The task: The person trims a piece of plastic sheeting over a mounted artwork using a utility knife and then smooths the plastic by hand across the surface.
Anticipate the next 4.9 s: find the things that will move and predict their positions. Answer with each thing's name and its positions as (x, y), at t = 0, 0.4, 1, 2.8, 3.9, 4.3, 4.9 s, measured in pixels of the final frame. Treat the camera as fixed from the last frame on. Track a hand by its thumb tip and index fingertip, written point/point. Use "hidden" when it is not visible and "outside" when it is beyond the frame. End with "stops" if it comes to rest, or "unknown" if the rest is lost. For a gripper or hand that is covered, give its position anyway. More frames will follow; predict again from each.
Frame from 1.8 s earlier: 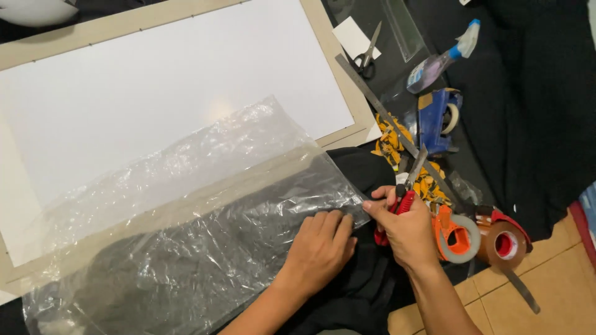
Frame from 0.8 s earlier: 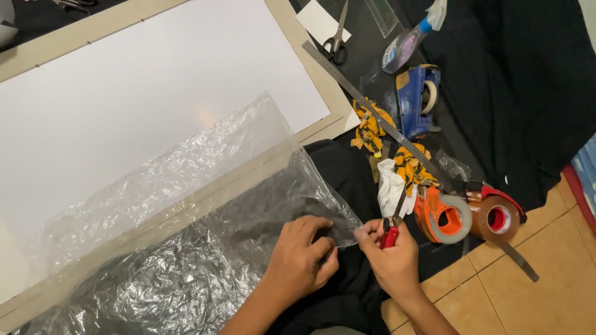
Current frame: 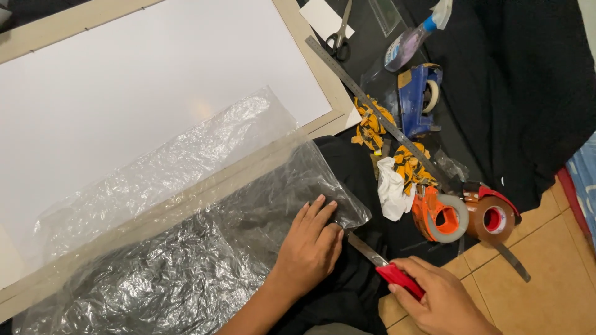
clear plastic sheet: (182, 237) (182, 237) (186, 236) (169, 245) (205, 237) (202, 240) (198, 242)
red utility knife: (393, 274) (385, 258) (383, 258) (377, 249) (403, 259) stops
left hand: (342, 233)/(336, 228) (346, 242)/(341, 234) (350, 213)/(333, 175) (191, 277)/(133, 257) (368, 231)/(346, 190) stops
right hand: (396, 291)/(393, 271) (385, 272)/(385, 223) (381, 268)/(383, 249) (377, 261)/(373, 227) (404, 271)/(396, 226) (400, 268)/(399, 233) (404, 270)/(396, 256)

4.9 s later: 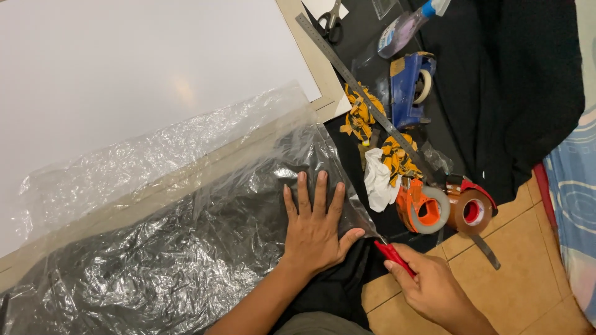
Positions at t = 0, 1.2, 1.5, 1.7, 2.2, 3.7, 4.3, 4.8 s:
red utility knife: (392, 256) (393, 256) (388, 248) (391, 250) (386, 234) (389, 232) (386, 223) (472, 216)
left hand: (364, 229)/(340, 183) (369, 238)/(341, 182) (353, 215)/(340, 173) (360, 211)/(347, 166) (366, 221)/(345, 165) (368, 228)/(336, 167) (369, 231)/(336, 168) (369, 239)/(333, 170)
right hand: (392, 267)/(386, 252) (392, 268)/(386, 253) (385, 260)/(381, 245) (389, 259)/(386, 246) (381, 238)/(385, 208) (386, 234)/(394, 212) (386, 224)/(392, 200) (456, 217)/(475, 194)

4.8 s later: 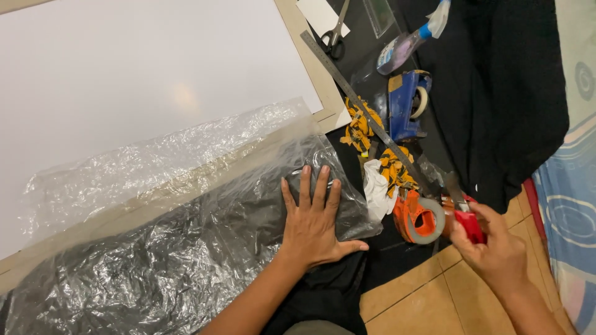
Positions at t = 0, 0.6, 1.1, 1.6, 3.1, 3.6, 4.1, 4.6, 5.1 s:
clear plastic sheet: (182, 233) (193, 225) (210, 230) (218, 224) (230, 218) (230, 221) (228, 218) (229, 214) (236, 214)
red utility knife: (468, 223) (427, 250) (397, 269) (421, 300) (380, 272) (387, 270) (381, 240) (377, 219) (384, 219)
left hand: (371, 245)/(337, 177) (353, 246)/(351, 239) (356, 291)/(341, 293) (351, 284)/(340, 285) (374, 255)/(358, 191) (375, 264)/(357, 194) (375, 263)/(359, 195) (376, 265)/(360, 196) (373, 212)/(361, 160)
right hand: (454, 224)/(471, 202) (407, 253)/(409, 233) (374, 261)/(368, 259) (419, 296)/(403, 288) (379, 277)/(375, 267) (381, 276)/(382, 268) (377, 244)/(379, 239) (373, 223)/(376, 220) (378, 226)/(387, 199)

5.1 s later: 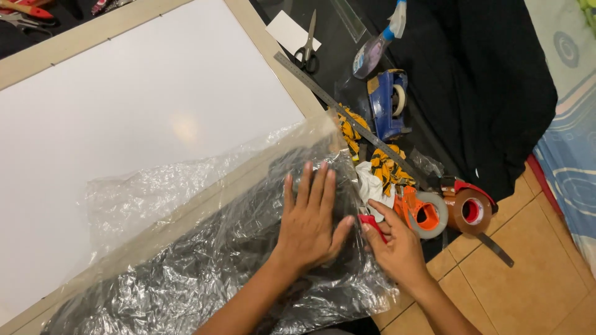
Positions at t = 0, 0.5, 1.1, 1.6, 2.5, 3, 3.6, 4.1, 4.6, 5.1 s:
clear plastic sheet: (219, 247) (218, 243) (218, 243) (220, 243) (220, 240) (215, 235) (203, 289) (221, 272) (217, 274) (213, 279)
red utility knife: (371, 224) (362, 214) (357, 196) (359, 197) (357, 218) (353, 213) (370, 256) (369, 241) (365, 227) (364, 223)
left hand: (353, 221)/(332, 172) (366, 226)/(334, 160) (366, 234)/(336, 162) (366, 235)/(335, 163) (179, 333)/(171, 314) (140, 331)/(138, 314) (270, 300)/(249, 264) (348, 222)/(319, 172) (349, 225)/(318, 173) (349, 228)/(316, 173)
right hand: (366, 232)/(371, 203) (362, 222)/(361, 217) (357, 204)/(355, 203) (358, 200)/(358, 201) (348, 232)/(352, 214) (344, 229)/(346, 213) (362, 266)/(366, 241) (367, 247)/(364, 227) (362, 234)/(356, 216) (362, 228)/(361, 209)

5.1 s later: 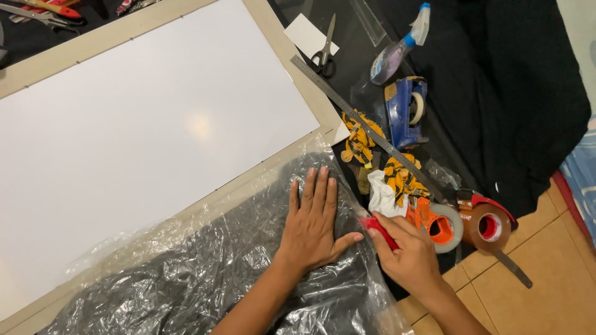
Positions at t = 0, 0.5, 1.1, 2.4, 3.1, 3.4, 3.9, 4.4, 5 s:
clear plastic sheet: (223, 277) (227, 276) (222, 275) (212, 267) (213, 260) (214, 255) (202, 270) (206, 284) (213, 274)
red utility knife: (376, 230) (373, 221) (363, 205) (360, 188) (353, 180) (378, 174) (425, 149) (362, 253) (362, 253)
left hand: (361, 235)/(329, 177) (363, 234)/(336, 180) (363, 237)/(339, 180) (346, 193)/(327, 155) (346, 196)/(330, 156) (345, 198)/(334, 158) (344, 206)/(327, 162) outside (182, 311)/(197, 300)
right hand: (374, 235)/(374, 216) (370, 226)/(370, 208) (362, 206)/(361, 190) (365, 188)/(363, 176) (359, 184)/(359, 172) (385, 175)/(380, 162) (437, 158)/(436, 145) (382, 215)/(387, 210) (352, 204)/(349, 219)

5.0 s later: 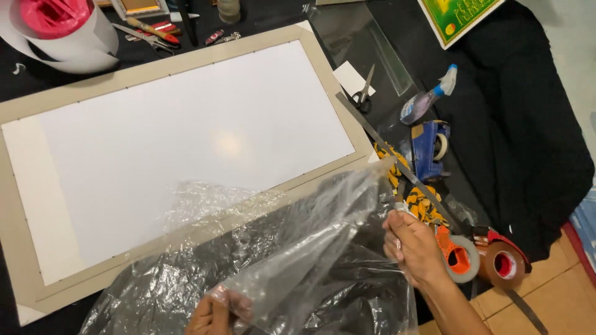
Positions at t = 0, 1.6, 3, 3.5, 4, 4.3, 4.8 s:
clear plastic sheet: (261, 265) (132, 135) (180, 145) (185, 143) (191, 141) (175, 157) (176, 145)
right hand: (396, 216)/(391, 230) (352, 110)/(352, 99) (332, 127)/(345, 119) (338, 145)/(342, 146) (356, 131)/(352, 136) (338, 148)/(343, 160) (343, 134)/(348, 142)

